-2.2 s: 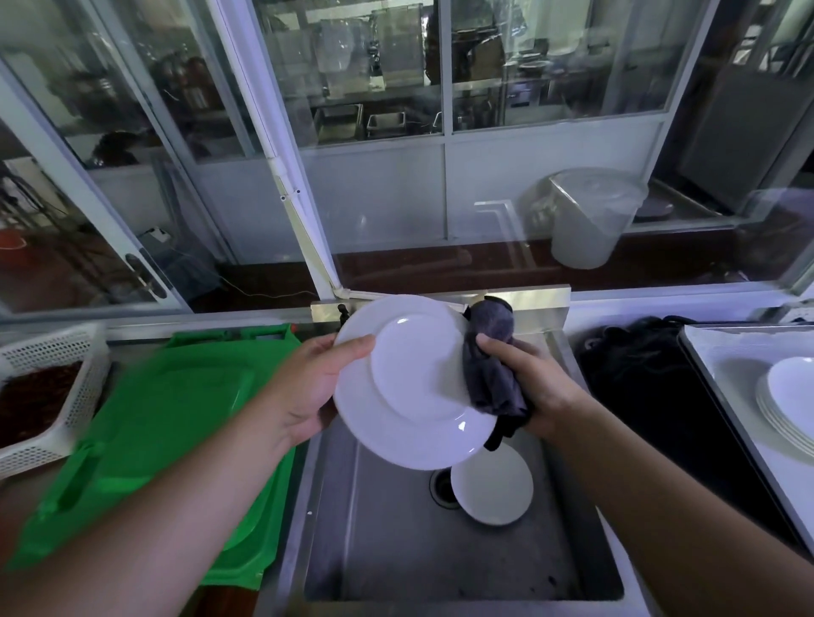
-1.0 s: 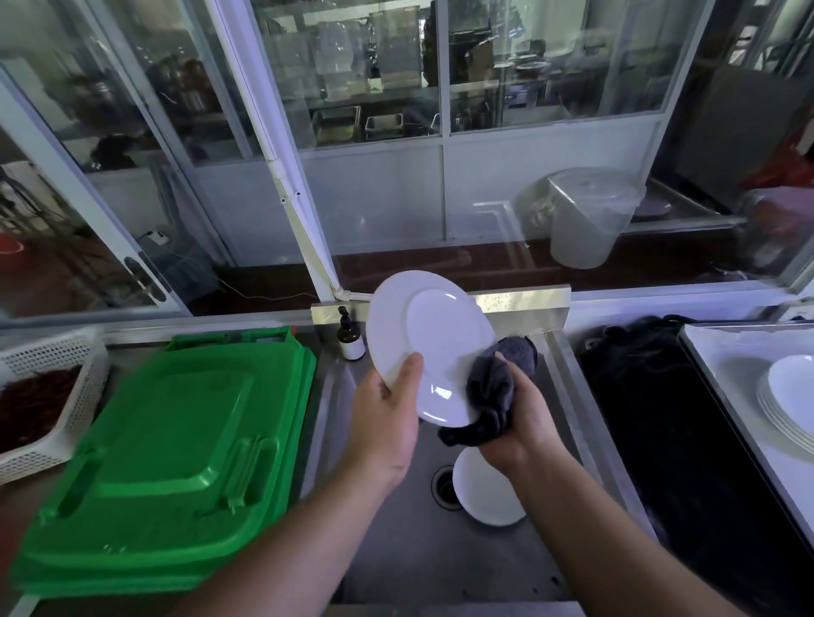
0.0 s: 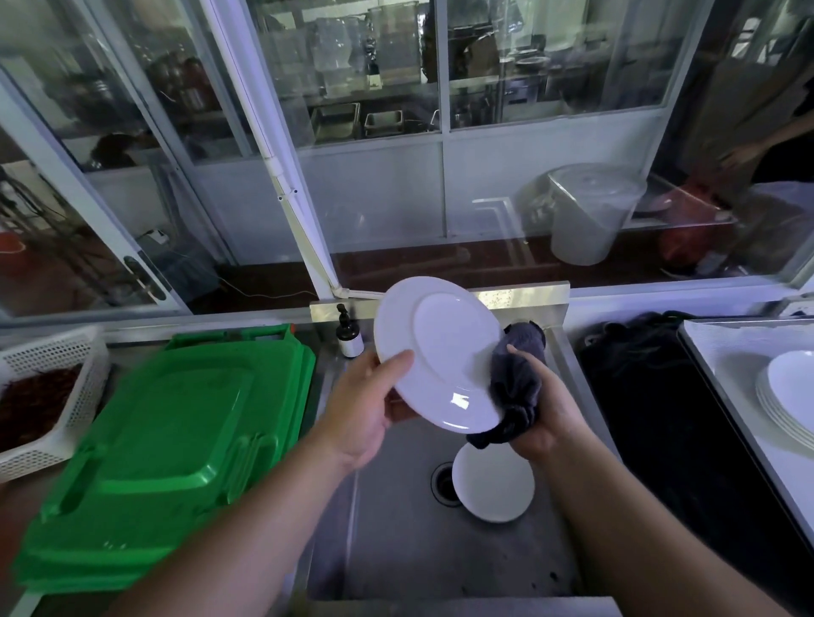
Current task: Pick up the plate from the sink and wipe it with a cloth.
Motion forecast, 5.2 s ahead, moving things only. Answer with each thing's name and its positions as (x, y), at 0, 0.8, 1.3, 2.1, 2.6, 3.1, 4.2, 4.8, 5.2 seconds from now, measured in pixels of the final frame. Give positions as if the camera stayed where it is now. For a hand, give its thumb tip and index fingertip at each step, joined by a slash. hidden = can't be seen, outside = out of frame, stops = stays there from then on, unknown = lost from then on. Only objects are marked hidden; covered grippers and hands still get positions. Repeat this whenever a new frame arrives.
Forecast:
white round plate: (440, 355) (451, 359) (437, 367) (430, 358) (435, 356) (426, 341) (457, 370) (487, 379) (492, 390)
dark gray cloth: (515, 382) (509, 399) (513, 379) (505, 374) (510, 379) (473, 388) (484, 380) (565, 404) (574, 420)
left hand: (411, 357)/(414, 344) (431, 375)/(429, 358) (406, 343)/(414, 336) (392, 328)/(403, 327) (394, 344)/(402, 338) (412, 358)/(420, 350) (461, 415)/(446, 439) (442, 442)/(482, 399) (426, 435)/(450, 378)
right hand: (506, 348)/(488, 365) (501, 386)/(515, 394) (502, 352)/(505, 376) (497, 344)/(488, 361) (495, 345)/(477, 356) (478, 362)/(475, 361) (486, 337)/(462, 365) (538, 335)/(501, 352) (544, 398)/(520, 381)

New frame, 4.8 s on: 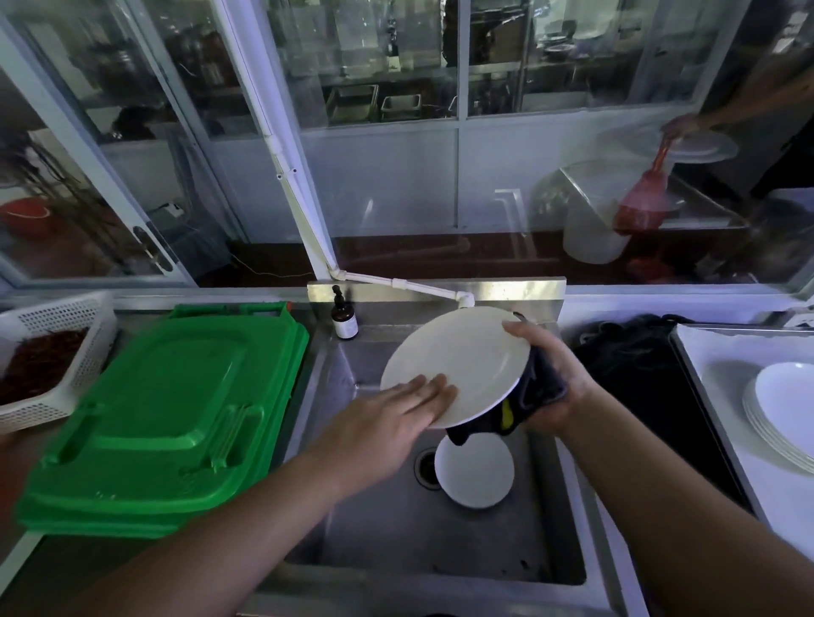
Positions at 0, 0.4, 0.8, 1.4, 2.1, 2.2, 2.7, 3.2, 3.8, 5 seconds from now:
white round plate: (455, 365) (458, 377) (446, 383) (458, 392) (703, 561) outside outside outside outside outside
dark gray cloth: (528, 394) (539, 411) (512, 418) (504, 439) outside outside hidden hidden hidden outside
left hand: (407, 422)/(449, 384) (391, 414)/(418, 361) (371, 388)/(384, 387) (364, 371)/(370, 371) (618, 498)/(625, 494) (707, 564)/(716, 560) outside outside outside outside
right hand: (506, 326)/(473, 340) (510, 388)/(493, 370) (482, 391)/(470, 374) (494, 386)/(485, 395) outside outside unknown

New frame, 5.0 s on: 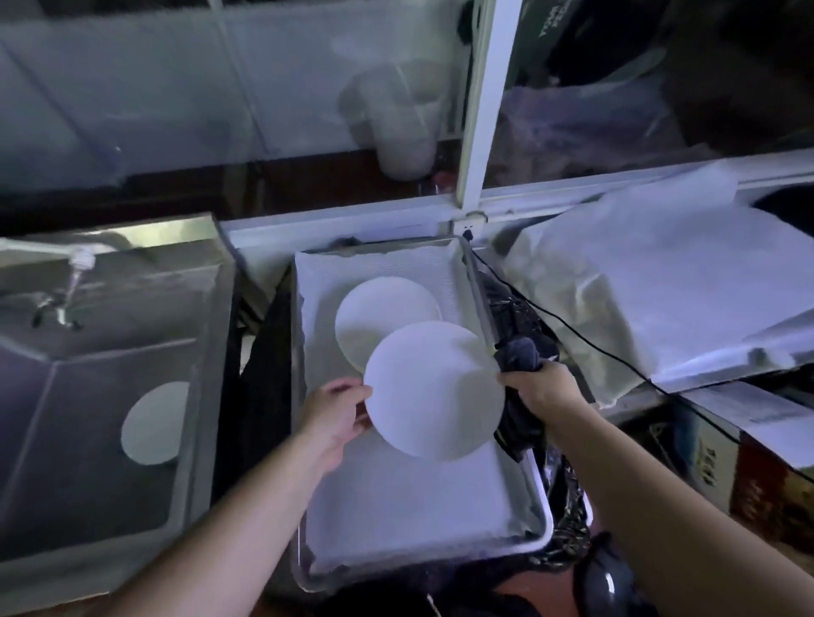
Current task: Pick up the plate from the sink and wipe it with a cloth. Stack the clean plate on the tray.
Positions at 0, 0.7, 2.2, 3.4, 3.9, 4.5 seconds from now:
white round plate: (434, 389) (396, 338) (391, 334) (388, 307) (388, 307) hidden
dark gray cloth: (519, 397) (455, 312) (475, 330) (324, 533) outside outside
left hand: (369, 393)/(370, 388) (343, 327)/(341, 320) (339, 335)/(342, 334) outside outside outside
right hand: (498, 379)/(508, 380) (448, 307)/(452, 308) (466, 322)/(475, 327) (358, 531)/(356, 538) outside outside

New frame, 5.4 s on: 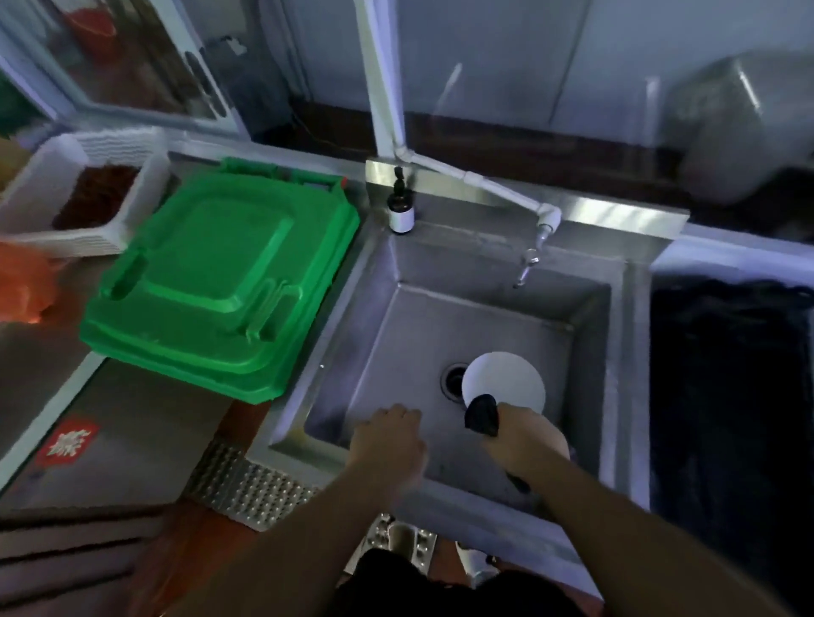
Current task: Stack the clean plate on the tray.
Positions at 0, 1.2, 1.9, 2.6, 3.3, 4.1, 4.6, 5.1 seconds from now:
dark gray cloth: (482, 416) (539, 427) (540, 441) (541, 436) (510, 349) (515, 342) (535, 278) (472, 281)
white round plate: (504, 387) (504, 387) (504, 388) (470, 380) (459, 355) (541, 323) (491, 292) (503, 283)
left hand: (422, 437)/(415, 417) (472, 393)/(471, 395) (466, 390)/(462, 390) (452, 385)/(455, 389) (425, 369)/(442, 361) (488, 373)/(516, 360) (470, 337)/(499, 315) (451, 320)/(479, 302)
right hand: (499, 431)/(498, 434) (534, 434)/(534, 439) (535, 444)/(538, 445) (534, 439)/(541, 444) (494, 343)/(514, 348) (509, 352)/(500, 316) (530, 264)/(537, 245) (472, 285)/(451, 249)

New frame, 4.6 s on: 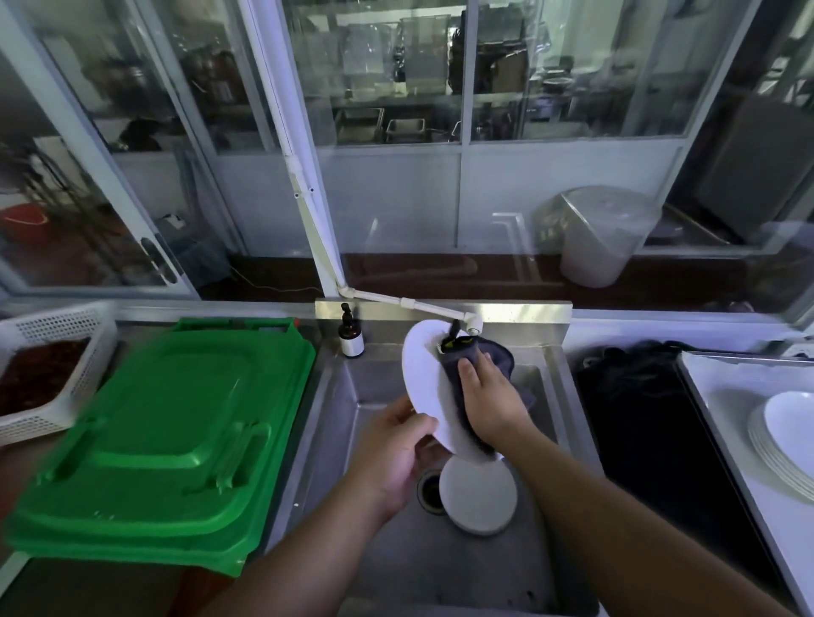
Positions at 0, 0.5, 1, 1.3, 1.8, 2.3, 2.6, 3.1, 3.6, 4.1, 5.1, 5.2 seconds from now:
dark gray cloth: (473, 371) (428, 382) (461, 360) (489, 364) (486, 381) (490, 371) (480, 376) (483, 365) (466, 396) (487, 356) (472, 382) (464, 391)
white round plate: (444, 388) (451, 379) (448, 396) (451, 391) (439, 361) (440, 373) (435, 349) (429, 364) (429, 357) (432, 349) (434, 345) (437, 344)
left hand: (436, 428)/(454, 404) (419, 417)/(436, 397) (418, 421)/(438, 403) (411, 420)/(429, 397) (426, 413)/(431, 380) (395, 353)/(405, 357) (417, 368)/(422, 356) (387, 344)/(396, 347) (429, 381)/(421, 360) (405, 346)/(405, 339) (422, 357)/(419, 347) (432, 369)/(429, 351)
right hand: (467, 362)/(468, 347) (429, 385)/(406, 362) (452, 343)/(453, 337) (465, 346)/(469, 336) (471, 356)/(472, 370) (477, 351)/(476, 357) (465, 350)/(461, 362) (468, 344)/(472, 349) (452, 370)/(448, 384) (470, 332)/(475, 341) (455, 351)/(461, 368) (456, 364)/(450, 379)

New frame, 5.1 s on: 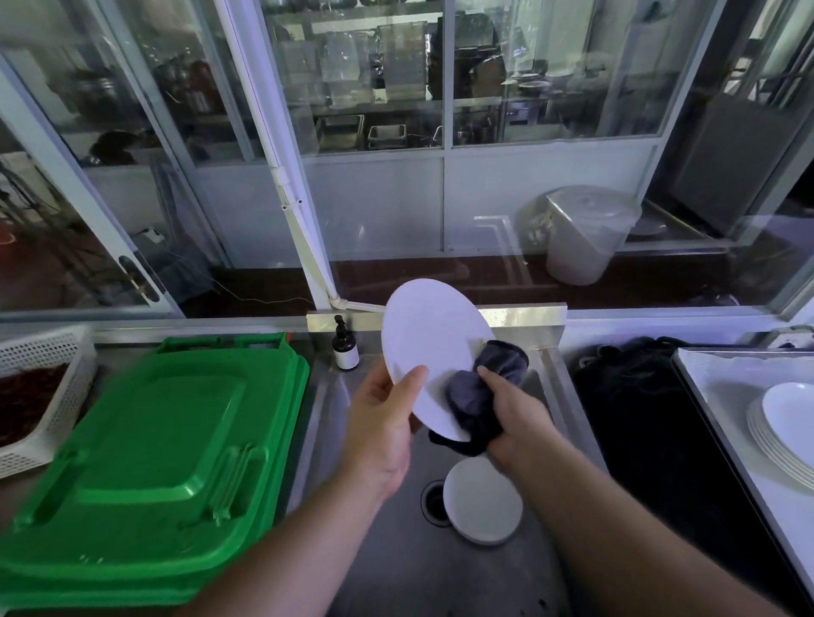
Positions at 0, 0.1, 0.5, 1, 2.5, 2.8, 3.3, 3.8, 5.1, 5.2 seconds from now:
dark gray cloth: (480, 394) (471, 404) (496, 377) (469, 407) (544, 408) (525, 382) (492, 388) (508, 382) (523, 391) (519, 392)
white round plate: (439, 359) (441, 357) (439, 371) (442, 359) (417, 395) (436, 396) (426, 362) (434, 390) (448, 389) (445, 400)
left hand: (431, 375)/(427, 363) (442, 387)/(438, 367) (385, 330)/(406, 344) (448, 384)/(440, 369) (385, 370)/(391, 373) (398, 366)/(405, 364) (405, 374)/(408, 364) (385, 343)/(400, 347) (401, 363)/(408, 363) (397, 369)/(407, 362)
right hand: (461, 363)/(466, 380) (462, 376)/(455, 391) (479, 357)/(482, 361) (459, 385)/(449, 398) (560, 378)/(539, 383) (527, 349)/(498, 361) (493, 358)/(465, 360) (500, 356)/(476, 358) (514, 366)/(494, 374) (509, 367)/(488, 371)

